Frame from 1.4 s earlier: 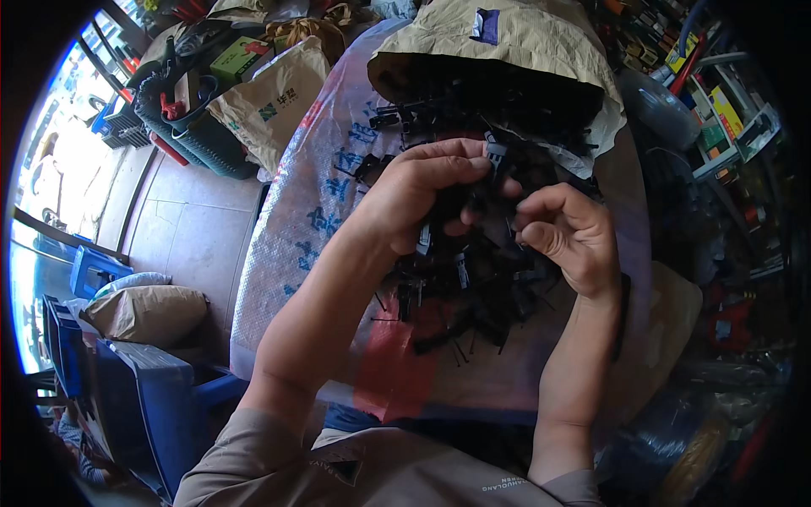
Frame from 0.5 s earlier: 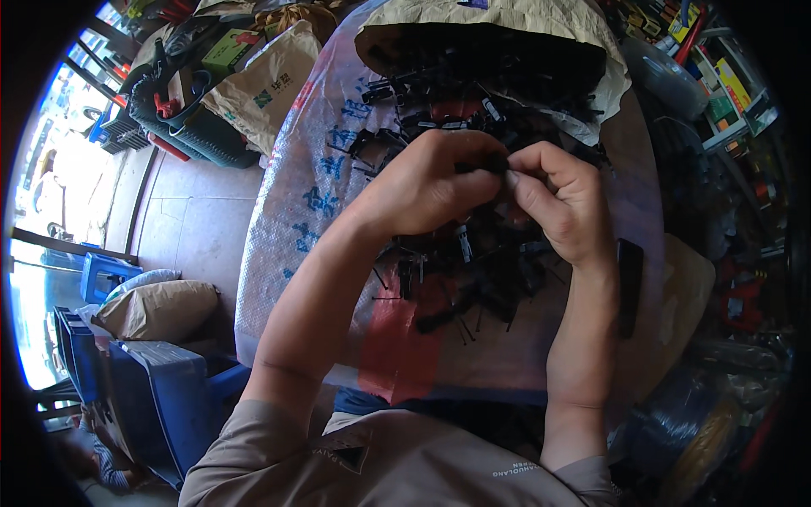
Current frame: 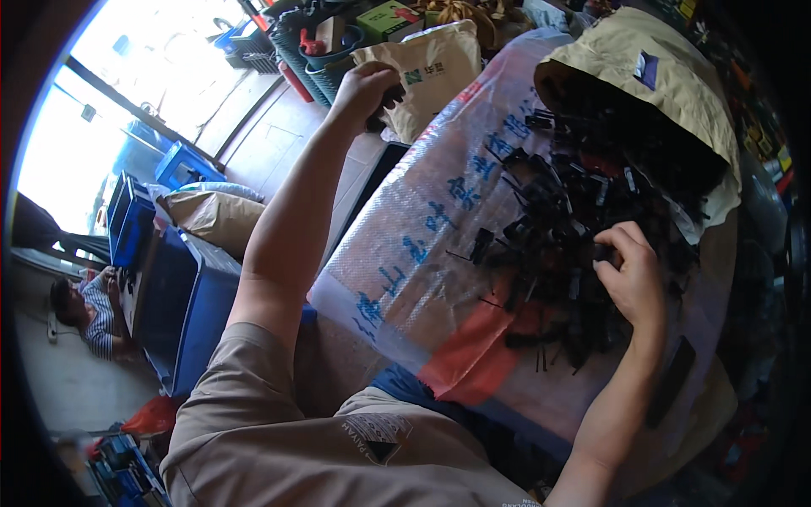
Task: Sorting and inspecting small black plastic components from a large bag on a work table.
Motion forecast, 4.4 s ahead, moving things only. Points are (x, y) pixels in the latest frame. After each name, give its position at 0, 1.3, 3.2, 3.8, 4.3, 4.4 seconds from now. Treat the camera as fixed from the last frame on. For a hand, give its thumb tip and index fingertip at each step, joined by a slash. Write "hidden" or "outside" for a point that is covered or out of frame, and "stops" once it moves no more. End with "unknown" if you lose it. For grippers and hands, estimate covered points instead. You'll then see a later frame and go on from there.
small black plastic clip: (603, 253) (660, 218) (641, 233) (594, 179) hidden hidden
left hand: (395, 74)/(400, 75) (660, 224)/(663, 216) (638, 251)/(644, 229) (593, 155)/(605, 155) (635, 236)/(636, 206) (643, 241)/(642, 205)
right hand: (606, 264)/(603, 243) (678, 229)/(677, 212) (651, 248)/(646, 245) (593, 282)/(595, 253) (670, 235)/(669, 221) (674, 234)/(672, 218)

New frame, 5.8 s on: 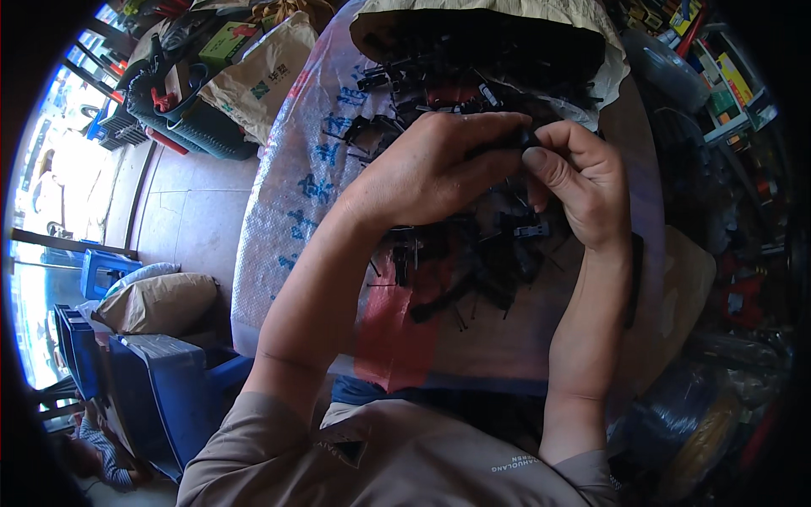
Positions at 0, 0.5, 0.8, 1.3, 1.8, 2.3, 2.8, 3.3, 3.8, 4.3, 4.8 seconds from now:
small black plastic clip: (517, 139) (502, 144) (489, 139) (415, 129) hidden hidden hidden hidden hidden hidden hidden
small black plastic clip: hidden hidden hidden hidden (492, 134) (510, 140) (510, 147) (523, 146) (501, 114) (515, 146) (427, 117)
left hand: (514, 160)/(516, 119) (509, 161)/(510, 131) (490, 150)/(494, 128) (418, 87)/(434, 100) (462, 128)/(466, 116) (501, 156)/(499, 137) (519, 159)/(518, 144) (519, 162)/(518, 141) (489, 123)/(504, 98) (513, 165)/(522, 131) (427, 90)/(456, 78)
right hand: (528, 149)/(529, 153) (518, 158)/(517, 160) (509, 161)/(503, 155) (493, 208)/(473, 196) (525, 143)/(517, 124) (533, 147)/(537, 136) (542, 150)/(543, 138) (541, 149)/(544, 128) (532, 164)/(533, 148) (534, 153)/(534, 158) (479, 193)/(488, 167)

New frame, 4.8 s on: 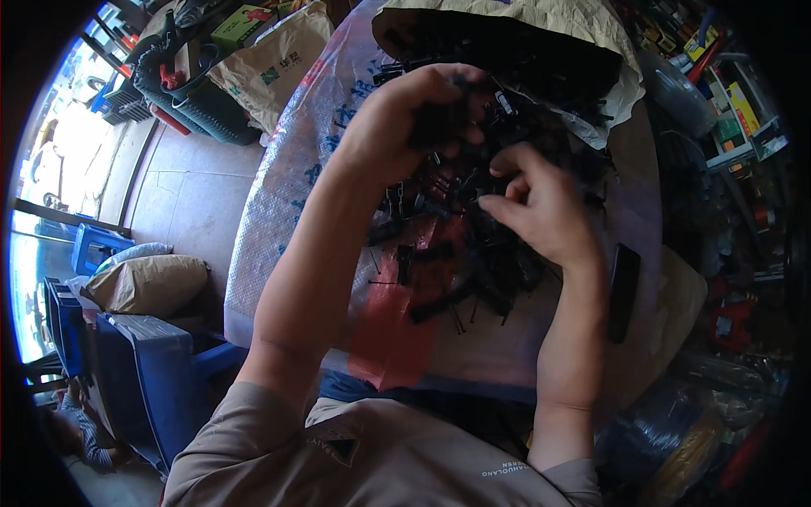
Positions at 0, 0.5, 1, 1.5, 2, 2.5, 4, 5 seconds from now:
small black plastic clip: hidden (540, 138) (516, 137) (518, 152) (519, 145) (520, 144) hidden hidden
left hand: (449, 90)/(478, 81) (492, 134)/(496, 121) (524, 143)/(520, 130) (527, 155)/(526, 146) (528, 150)/(525, 142) (521, 163)/(522, 131) (336, 96)/(339, 72) (537, 154)/(533, 149)
right hand: (488, 198)/(499, 173) (579, 134)/(564, 123) (550, 142)/(540, 127) (553, 154)/(547, 141) (554, 152)/(549, 136) (542, 157)/(533, 155) (554, 130)/(545, 142) (558, 148)/(552, 135)

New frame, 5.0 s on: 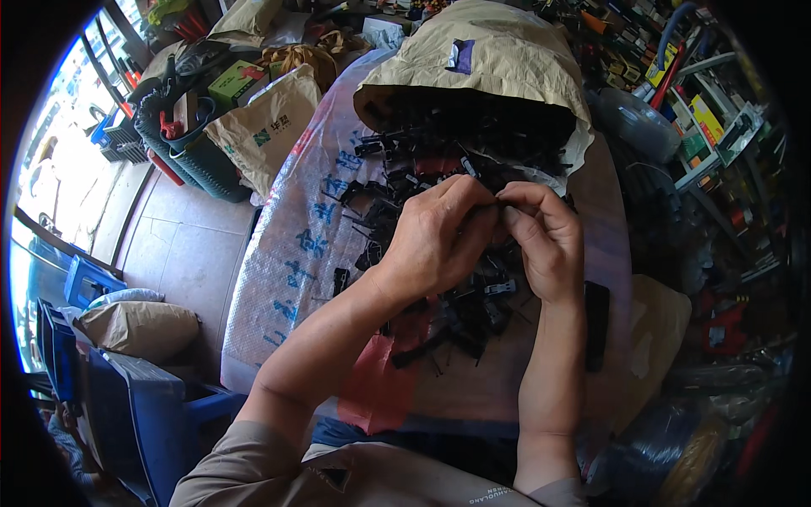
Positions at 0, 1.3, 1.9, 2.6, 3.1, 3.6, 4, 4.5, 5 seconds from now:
small black plastic clip: (492, 207) (461, 203) (448, 184) (475, 215) (457, 181) (476, 205) (477, 205) (431, 189) (390, 184)
left hand: (490, 216)/(486, 212) (454, 215)/(457, 191) (446, 195)/(442, 196) (479, 234)/(478, 207) (445, 177)/(462, 171) (469, 196)/(479, 203) (486, 213)/(484, 207) (436, 166)/(441, 163) (391, 149)/(402, 147)
right hand: (509, 208)/(504, 197) (466, 224)/(461, 213) (485, 208)/(488, 209) (492, 226)/(489, 231) (477, 224)/(481, 214) (495, 205)/(494, 200) (503, 204)/(497, 197) (470, 215)/(473, 192) (435, 261)/(450, 245)

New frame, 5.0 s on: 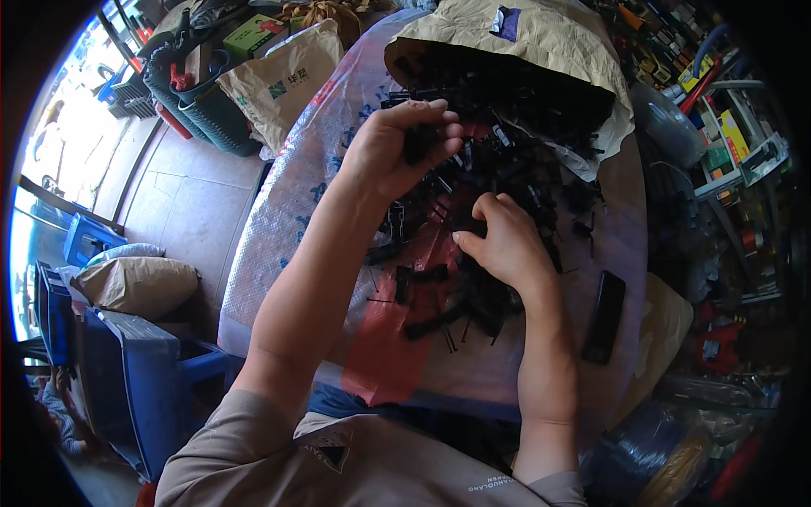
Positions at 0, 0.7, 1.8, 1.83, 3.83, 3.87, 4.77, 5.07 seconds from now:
small black plastic clip: hidden (509, 168) (527, 184) (528, 184) (425, 153) (430, 161) hidden hidden
small black plastic clip: hidden hidden hidden hidden (502, 210) (508, 192) (524, 172) (519, 179)
left hand: (428, 103)/(439, 103) (507, 176)/(496, 152) (528, 190)/(526, 180) (528, 191)/(529, 179) (446, 125)/(460, 122) (455, 131)/(469, 129) (528, 184)/(525, 177) (523, 186)/(522, 178)
right hand: (459, 228)/(476, 213) (531, 192)/(529, 184) (554, 187)/(554, 176) (552, 186)/(552, 175) (509, 207)/(507, 192) (520, 198)/(519, 183) (545, 183)/(543, 163) (543, 186)/(536, 174)

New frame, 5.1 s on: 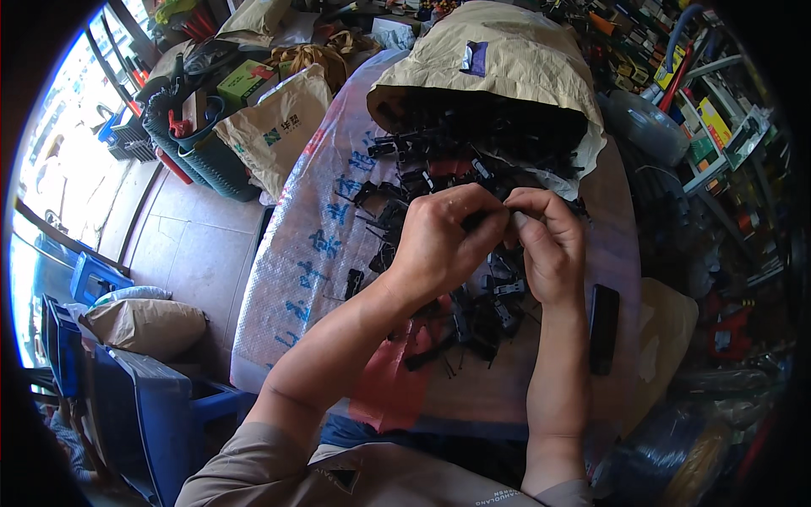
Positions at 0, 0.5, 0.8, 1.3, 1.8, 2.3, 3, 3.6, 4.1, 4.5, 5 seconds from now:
small black plastic clip: (495, 212) (520, 214) (501, 216) (434, 201) hidden hidden hidden hidden hidden hidden hidden
small black plastic clip: hidden hidden hidden hidden (484, 209) (494, 215) (496, 212) (490, 187) (501, 222) (485, 212) (259, 154)
left hand: (499, 218)/(498, 210) (501, 211)/(505, 213) (503, 234)/(505, 206) (436, 158)/(465, 156) (467, 206)/(472, 183) (495, 234)/(502, 205) (502, 227)/(500, 217) (481, 196)/(494, 177) (495, 242)/(505, 208) (482, 227)/(493, 202) (258, 129)/(264, 123)
right hand: (519, 216)/(511, 204) (521, 223)/(521, 223) (516, 223)/(514, 230) (487, 239)/(506, 245) (499, 223)/(498, 219) (507, 219)/(513, 205) (526, 218)/(522, 207) (509, 240)/(511, 226) (515, 235)/(512, 239) (496, 235)/(491, 234) (472, 258)/(465, 247)

